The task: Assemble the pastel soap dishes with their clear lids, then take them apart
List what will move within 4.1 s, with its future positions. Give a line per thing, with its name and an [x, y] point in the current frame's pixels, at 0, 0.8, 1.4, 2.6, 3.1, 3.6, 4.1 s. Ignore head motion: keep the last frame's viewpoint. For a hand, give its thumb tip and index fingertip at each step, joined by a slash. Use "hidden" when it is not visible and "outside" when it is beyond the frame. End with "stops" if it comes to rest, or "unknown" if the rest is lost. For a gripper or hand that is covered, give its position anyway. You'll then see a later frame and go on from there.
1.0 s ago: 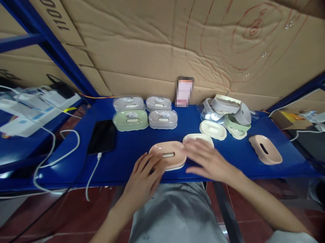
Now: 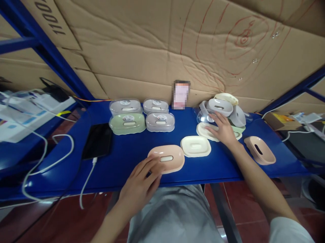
pink soap dish: [166, 158] [166, 159] [164, 159] [122, 97] [125, 101] stops
clear lid with sticker: [206, 117] [165, 155] [164, 156] [121, 93] [123, 97] stops
green soap dish: [238, 128] [238, 128] [238, 128] [238, 128] [238, 128] [230, 127] [204, 146]
cream soap dish base: [196, 146] [196, 146] [196, 146] [194, 147] [196, 146] [188, 151] [180, 159]
left hand: [157, 174]/[165, 166] [156, 171]/[154, 154] [156, 172]/[155, 154] [121, 103]/[105, 92] [119, 102]/[110, 89] [179, 168]/[183, 160] [168, 170]/[172, 160]
right hand: [206, 127]/[209, 115] [176, 165]/[167, 153] [173, 171]/[164, 157] [202, 157]/[198, 143] [213, 148]/[208, 136] [229, 130]/[228, 123] [198, 155]/[190, 146]

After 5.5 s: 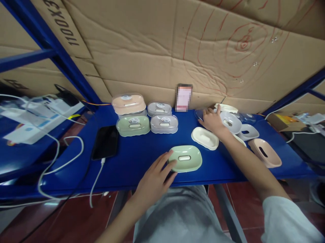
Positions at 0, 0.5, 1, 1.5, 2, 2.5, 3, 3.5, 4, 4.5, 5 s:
green soap dish: [185, 158] [185, 159] [184, 158] [182, 158] [181, 159] [179, 127] [159, 105] stops
clear lid with sticker: [202, 115] [199, 118] [195, 125] [193, 137] [182, 156] [180, 123] [159, 102] stops
lavender soap dish: [231, 122] [231, 122] [231, 122] [231, 122] [231, 122] [231, 122] [231, 122] [231, 122] [234, 127] [199, 149] [206, 146]
cream soap dish base: [205, 138] [205, 138] [205, 138] [205, 138] [205, 138] [205, 138] [205, 138] [200, 148] [196, 153] [193, 159] [197, 152]
left hand: [175, 173]/[178, 163] [175, 173]/[176, 163] [173, 172]/[175, 162] [172, 170]/[168, 150] [173, 172]/[169, 151] [167, 166]/[166, 150] [168, 169]/[172, 158] [173, 173]/[179, 160] [178, 179]/[184, 164] [176, 178]/[181, 160] [176, 177]/[181, 161]
right hand: [198, 118]/[202, 112] [198, 123]/[200, 112] [195, 131]/[194, 120] [194, 146]/[190, 128] [186, 172]/[177, 152] [180, 139]/[178, 118] [160, 113]/[159, 95] [201, 172]/[197, 154] [231, 141]/[229, 132] [202, 163]/[197, 153] [203, 157]/[201, 146]

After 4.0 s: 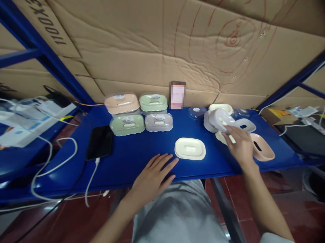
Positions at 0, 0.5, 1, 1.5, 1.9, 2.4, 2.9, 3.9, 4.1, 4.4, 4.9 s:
lavender soap dish: [224, 121] [189, 143] [197, 140] [178, 156] [177, 155] [176, 158] [176, 157] [172, 160] [172, 161] [172, 160] [145, 134]
cream soap dish base: [190, 148] [188, 155] [192, 147] [178, 157] [177, 156] [176, 158] [176, 158] hidden hidden hidden hidden
clear lid with sticker: [197, 112] [197, 112] [197, 112] [197, 112] [197, 112] [197, 112] [196, 111] [174, 156] [173, 157] [173, 157] [144, 131]
left hand: [173, 175]/[179, 160] [171, 173]/[175, 156] [171, 173]/[175, 157] [172, 172]/[175, 159] [171, 171]/[175, 161] [171, 174]/[174, 165] [171, 172]/[174, 164] [166, 171]/[160, 145] [166, 172]/[165, 149] [165, 171]/[166, 150] [141, 145]/[132, 128]
right hand: [224, 135]/[222, 127] [196, 158]/[191, 148] [198, 152]/[195, 142] [188, 171]/[182, 158] [188, 168]/[185, 155] [190, 173]/[184, 157] [186, 127]/[191, 114] [189, 171]/[178, 156] [184, 173]/[172, 162] [182, 176]/[173, 163] [195, 167]/[194, 148]

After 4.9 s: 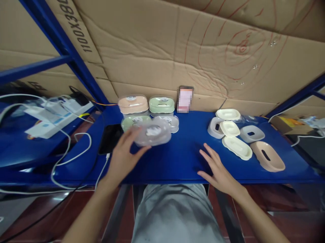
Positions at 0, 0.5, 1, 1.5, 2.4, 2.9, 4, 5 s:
lavender soap dish: [153, 134] [136, 118] stops
clear lid with sticker: [153, 131] [136, 114] stops
lavender soap dish: [252, 134] [252, 134] [252, 134] [256, 132] [186, 155] [182, 157] [181, 152] [181, 154]
cream soap dish base: [237, 148] [236, 146] [204, 149] [190, 161] [177, 164] [181, 168] [180, 152] [181, 155]
cream soap dish base: [230, 128] [230, 128] [229, 129] [218, 139] stops
left hand: [149, 145]/[142, 128] [137, 128]/[118, 108] [193, 174]/[197, 156] [177, 172]/[178, 168] [171, 166]/[174, 151] [173, 167]/[177, 166] [169, 164]/[175, 159] [173, 167]/[175, 163]
right hand: [200, 171]/[199, 151] [228, 158]/[229, 149] [230, 134]/[228, 128] [235, 131]/[233, 127] [201, 172]/[192, 162] [191, 174]/[185, 166] [195, 163]/[188, 155] [230, 122]/[232, 117]

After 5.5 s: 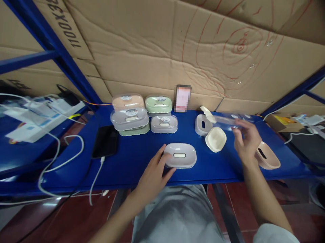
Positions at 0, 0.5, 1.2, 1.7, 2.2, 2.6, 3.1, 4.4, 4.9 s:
lavender soap dish: [180, 155] [180, 158] [180, 155] [167, 118] [163, 118] stops
clear lid with sticker: [223, 122] [180, 154] [179, 151] [167, 114] [163, 114] stops
lavender soap dish: [203, 125] [203, 125] [203, 125] [203, 125] [203, 125] [203, 125] [193, 136] [182, 158] [180, 158]
cream soap dish base: [216, 139] [216, 139] [216, 139] [216, 139] [211, 138] [187, 158] [181, 161] [182, 158] [181, 158]
clear lid with sticker: [235, 117] [235, 117] [235, 117] [235, 117] [235, 117] [235, 117] [235, 117] [224, 129] [181, 155]
left hand: [172, 167]/[172, 157] [172, 168]/[170, 148] [171, 166]/[169, 146] [168, 163]/[164, 146] [170, 167]/[173, 153] [174, 173]/[183, 160] [175, 174]/[177, 155] [173, 169]/[177, 160] [172, 169]/[167, 147]
right hand: [233, 130]/[234, 123] [190, 168]/[186, 156] [189, 167]/[186, 150] [173, 127]/[170, 112] [203, 139]/[207, 127] [203, 174]/[190, 172] [199, 150]/[195, 141] [220, 133]/[226, 125] [188, 170]/[180, 152]

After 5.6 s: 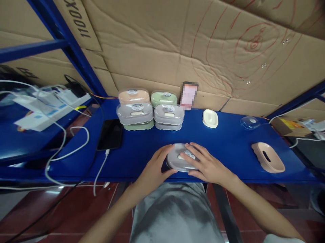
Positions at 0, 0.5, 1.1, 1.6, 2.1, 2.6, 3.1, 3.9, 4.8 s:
lavender soap dish: [182, 158] [164, 152] [141, 143] stops
clear lid with sticker: [183, 155] [165, 149] [142, 140] stops
pink soap dish: [268, 157] [268, 157] [268, 157] [229, 148] [191, 153] [192, 158] [192, 159] [189, 161] [181, 143]
cream soap dish base: [210, 119] [210, 119] [197, 153] [190, 161] [190, 165] [189, 170] [189, 172] hidden hidden
clear lid with sticker: [250, 123] [250, 123] [250, 123] [250, 123] [250, 123] [250, 123] [237, 138] [191, 158] [182, 140]
left hand: [175, 168]/[174, 146] [153, 161]/[154, 145] [178, 170]/[188, 156] [180, 172]/[185, 164] [178, 167]/[185, 158] [179, 168]/[184, 161] [178, 169]/[183, 160] [179, 170]/[181, 151] [148, 153]/[150, 141]
right hand: [189, 172]/[181, 155] [199, 150]/[198, 132] [218, 145]/[213, 138] [228, 159]/[224, 151] [188, 173]/[180, 162] [237, 123]/[244, 118] [233, 143]/[234, 137] [193, 176]/[186, 163] [186, 156]/[180, 140]

